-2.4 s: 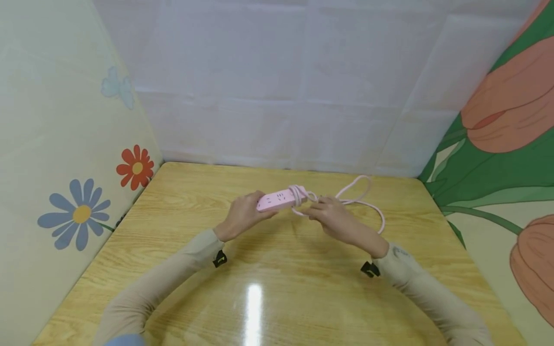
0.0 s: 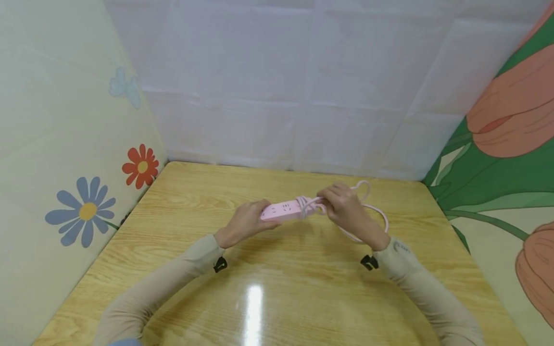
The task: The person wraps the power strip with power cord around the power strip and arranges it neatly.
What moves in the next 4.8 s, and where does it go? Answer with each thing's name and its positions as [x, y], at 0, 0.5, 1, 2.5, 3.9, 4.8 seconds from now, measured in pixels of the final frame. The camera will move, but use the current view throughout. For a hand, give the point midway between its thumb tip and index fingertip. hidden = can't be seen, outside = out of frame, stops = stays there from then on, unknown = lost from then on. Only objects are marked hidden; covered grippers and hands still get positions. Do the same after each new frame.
pink power strip with cord: [288, 210] [288, 216] [289, 216] [293, 229] [294, 219] [297, 220]
left hand: [278, 218] [277, 224] [280, 224] [282, 231] [285, 224] [287, 225]

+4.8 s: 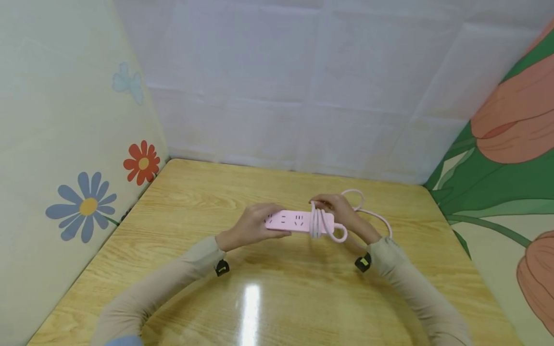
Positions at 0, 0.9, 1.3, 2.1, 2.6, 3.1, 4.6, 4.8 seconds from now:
pink power strip with cord: [299, 221] [295, 208] [291, 202] [289, 194] [289, 195] [287, 195] [287, 204] [288, 208]
left hand: [289, 225] [286, 214] [284, 210] [282, 202] [281, 202] [279, 202] [279, 212] [279, 216]
right hand: [316, 204] [325, 211] [317, 210] [314, 211] [314, 217] [312, 222] [319, 215] [316, 216]

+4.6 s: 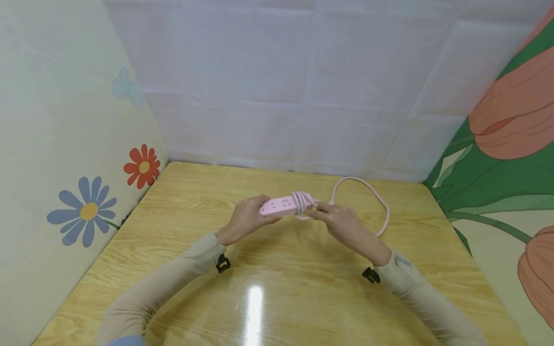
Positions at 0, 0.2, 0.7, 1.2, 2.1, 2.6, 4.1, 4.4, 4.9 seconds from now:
pink power strip with cord: [287, 205] [287, 208] [288, 212] [289, 215] [291, 222] [296, 227] [303, 242] [304, 248] [303, 247]
left hand: [278, 213] [279, 217] [280, 220] [281, 223] [281, 228] [285, 231] [292, 242] stops
right hand: [318, 215] [315, 215] [321, 208] [322, 204] [321, 204] [321, 197] [322, 198] stops

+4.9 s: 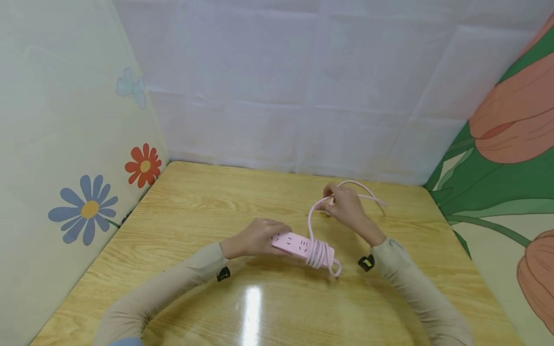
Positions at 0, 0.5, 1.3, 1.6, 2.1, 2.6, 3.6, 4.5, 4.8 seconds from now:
pink power strip with cord: [304, 248] [306, 245] [307, 246] [306, 245] [305, 232] [303, 221] [292, 201] [286, 198] [283, 196]
left hand: [293, 247] [295, 245] [295, 245] [295, 244] [293, 236] [292, 227] [285, 210] [278, 205] [275, 204]
right hand: [323, 203] [325, 202] [325, 207] [326, 205] [327, 205] [327, 213] [324, 221] [321, 226] [319, 224]

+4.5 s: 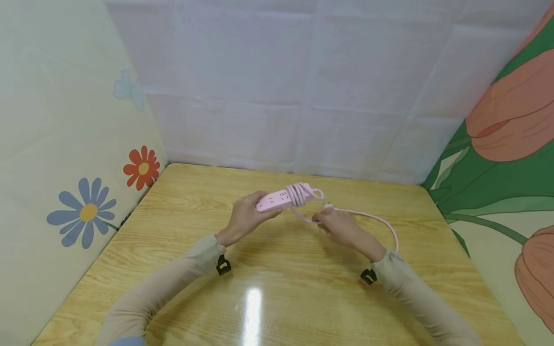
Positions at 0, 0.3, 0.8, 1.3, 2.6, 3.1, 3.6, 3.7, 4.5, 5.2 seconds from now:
pink power strip with cord: [285, 198] [281, 197] [279, 195] [276, 200] [288, 213] [292, 222] [296, 229] [298, 230] [301, 223] [300, 215]
left hand: [277, 205] [274, 204] [271, 202] [269, 206] [280, 218] [283, 226] [288, 230] [289, 231] [290, 226] [291, 220]
right hand: [320, 226] [318, 224] [313, 224] [316, 219] [320, 195] [314, 195] [315, 191] [313, 190] [312, 194] [312, 201]

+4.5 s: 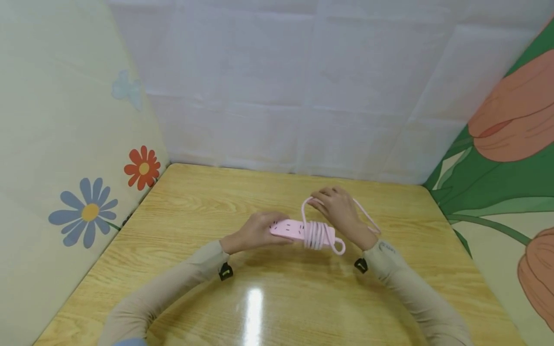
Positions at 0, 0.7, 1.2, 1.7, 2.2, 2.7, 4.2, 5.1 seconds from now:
pink power strip with cord: [302, 231] [302, 222] [300, 208] [301, 203] [290, 195] [284, 200] [279, 199] [288, 206]
left hand: [291, 233] [293, 228] [291, 217] [292, 210] [284, 203] [278, 207] [273, 206] [282, 212]
right hand: [313, 201] [314, 209] [313, 213] [306, 218] [301, 224] [311, 224] [323, 201] [326, 187]

